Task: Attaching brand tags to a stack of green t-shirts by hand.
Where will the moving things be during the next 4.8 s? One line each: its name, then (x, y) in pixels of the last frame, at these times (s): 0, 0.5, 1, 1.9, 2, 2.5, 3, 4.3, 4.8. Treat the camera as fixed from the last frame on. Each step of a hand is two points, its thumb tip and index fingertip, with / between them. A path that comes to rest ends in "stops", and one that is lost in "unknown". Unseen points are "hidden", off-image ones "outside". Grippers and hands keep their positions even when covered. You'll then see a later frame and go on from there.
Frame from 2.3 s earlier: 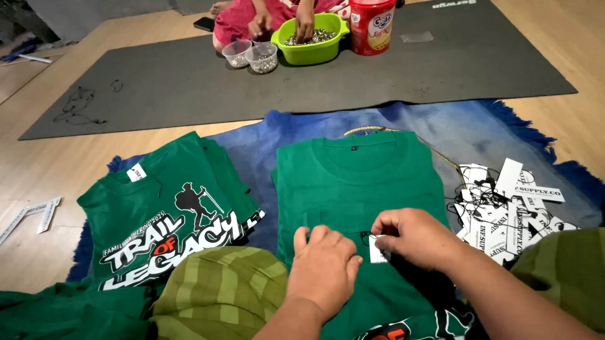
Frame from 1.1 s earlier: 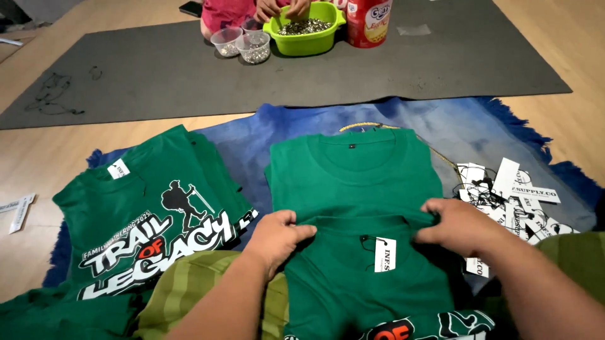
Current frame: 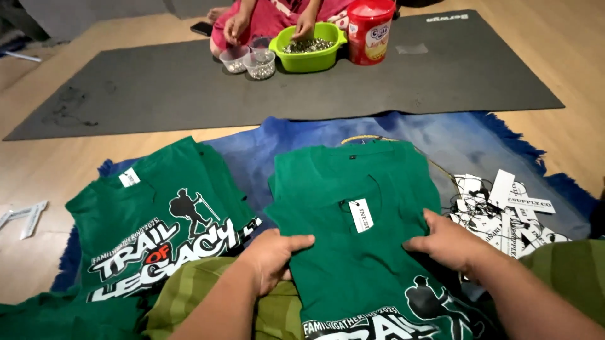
green printed t-shirt: (369, 264) (366, 273) (360, 267) (234, 231) (205, 225) (126, 202) (132, 210) (148, 229) (148, 229)
white brand tag with black string: (361, 215) (358, 222) (351, 214) (232, 175) (209, 173) (124, 164) (130, 181) stops
left hand: (310, 241)/(314, 240) (318, 263)/(320, 245) (316, 264)/(318, 243) (198, 223)/(202, 201) (167, 219)/(171, 196) (99, 218)/(41, 192) (154, 277)/(159, 229) (267, 239)/(263, 233) (342, 302)/(341, 243)
right hand: (410, 247)/(408, 225) (406, 270)/(390, 242) (397, 250)/(383, 218) (264, 203)/(258, 179) (238, 198)/(233, 176) (182, 198)/(188, 161) (204, 239)/(192, 217) (283, 240)/(272, 205) (346, 267)/(349, 226)

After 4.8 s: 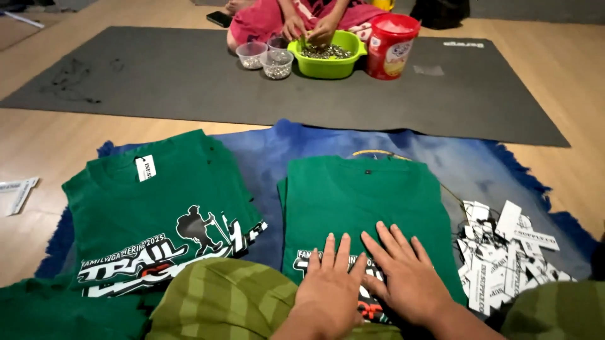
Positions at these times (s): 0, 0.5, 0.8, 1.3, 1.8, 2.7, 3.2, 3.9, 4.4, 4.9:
green printed t-shirt: (367, 227) (367, 227) (367, 227) (367, 227) (367, 227) (367, 227) (367, 227) (383, 251) (383, 282) (384, 291)
left hand: (357, 315)/(359, 253) (340, 307)/(370, 269) (364, 299)/(371, 266) (359, 309)/(371, 273) (361, 297)/(367, 260) (352, 305)/(376, 266) (362, 288)/(374, 251) (385, 316)/(371, 316) (399, 313)/(395, 236) (401, 315)/(397, 237)
right hand: (362, 279)/(368, 236) (369, 284)/(376, 241) (372, 288)/(374, 242) (374, 292)/(375, 244) (377, 290)/(373, 243) (375, 290)/(369, 248) (372, 277)/(375, 232) (409, 264)/(392, 241) (442, 245)/(440, 231) (450, 244)/(459, 232)

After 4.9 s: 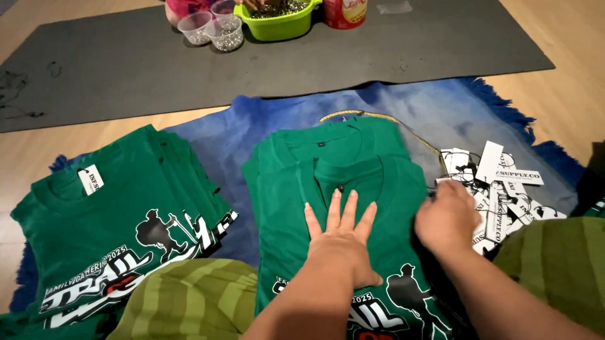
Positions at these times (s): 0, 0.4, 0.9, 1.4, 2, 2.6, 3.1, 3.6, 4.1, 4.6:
white brand tag with black string: hidden (452, 228) (431, 217) (440, 225) (442, 228) (445, 230) (448, 225) (452, 221) (449, 217) (439, 220)
left hand: (375, 285)/(368, 205) (368, 251)/(358, 205) (349, 241)/(356, 203) (355, 230)/(355, 230) (345, 219)/(351, 229) (344, 216)/(347, 225) (341, 200)/(348, 189) (339, 181)/(343, 170) (335, 185)/(331, 149) (340, 179)/(328, 159)
right hand: (429, 202)/(438, 188) (376, 217)/(362, 205) (363, 239)/(352, 240) (364, 231)/(356, 227) (386, 206)/(377, 207) (362, 225)/(353, 222) (365, 215)/(361, 213) (359, 188)/(356, 191) (361, 177)/(359, 174) (354, 183)/(352, 180)

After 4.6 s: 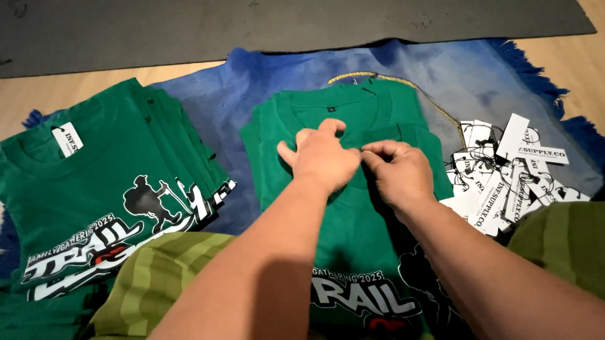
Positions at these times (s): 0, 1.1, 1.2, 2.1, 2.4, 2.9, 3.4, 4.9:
left hand: (351, 154)/(339, 131) (360, 147)/(360, 148) (357, 147)/(359, 149) (360, 153)/(357, 132) (359, 154)/(353, 126) (360, 154)/(350, 125) (358, 155)/(346, 130) (351, 148)/(342, 131)
right hand: (366, 159)/(364, 156) (366, 160)/(364, 155) (365, 160)/(364, 155) (367, 157)/(362, 150) (366, 151)/(361, 146) (365, 150)/(365, 153) (361, 146)/(368, 157) (364, 152)/(362, 158)

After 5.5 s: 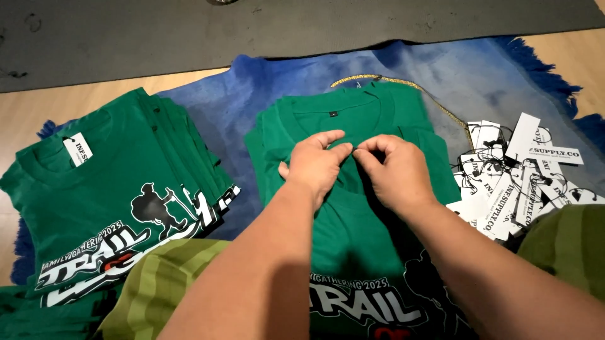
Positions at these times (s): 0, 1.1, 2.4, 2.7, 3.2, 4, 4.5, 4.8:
white brand tag with black string: (465, 210) (473, 209) (477, 203) (481, 200) (477, 208) hidden hidden (468, 209)
left hand: (353, 144)/(342, 130) (357, 151)/(349, 134) (353, 151)/(356, 154) (358, 150)/(360, 155) (354, 151)/(358, 156) (360, 147)/(357, 153) stops
right hand: (362, 157)/(360, 157) (366, 149)/(365, 159) (366, 146)/(367, 161) (367, 143)/(367, 158) (366, 150)/(367, 159) (370, 144)/(367, 155) (368, 142)/(366, 155) (365, 147)/(365, 155)

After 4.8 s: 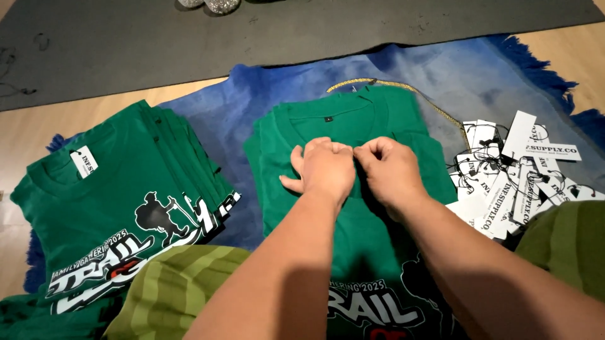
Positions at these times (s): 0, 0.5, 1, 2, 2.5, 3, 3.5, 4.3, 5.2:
green printed t-shirt: (367, 244) (363, 241) (367, 244) (364, 246) (357, 252) (348, 258) stops
white brand tag with black string: (463, 210) (465, 207) (466, 209) (461, 212) (458, 210) (395, 203) (400, 186) (390, 198) (388, 195)
left hand: (344, 153)/(351, 155) (353, 149)/(350, 156) (354, 150)/(352, 159) (345, 152)/(342, 155) (308, 150)/(311, 153) (259, 193)/(267, 196) (256, 197)/(267, 200) (337, 210)/(340, 197) (335, 182)/(322, 171)
right hand: (359, 152)/(359, 160) (365, 154)/(361, 163) (364, 157)/(363, 165) (362, 154)/(361, 164) (365, 174)/(370, 156) (426, 181)/(413, 155) (390, 179)/(389, 175) (399, 181)/(394, 164) (391, 175)/(402, 160)

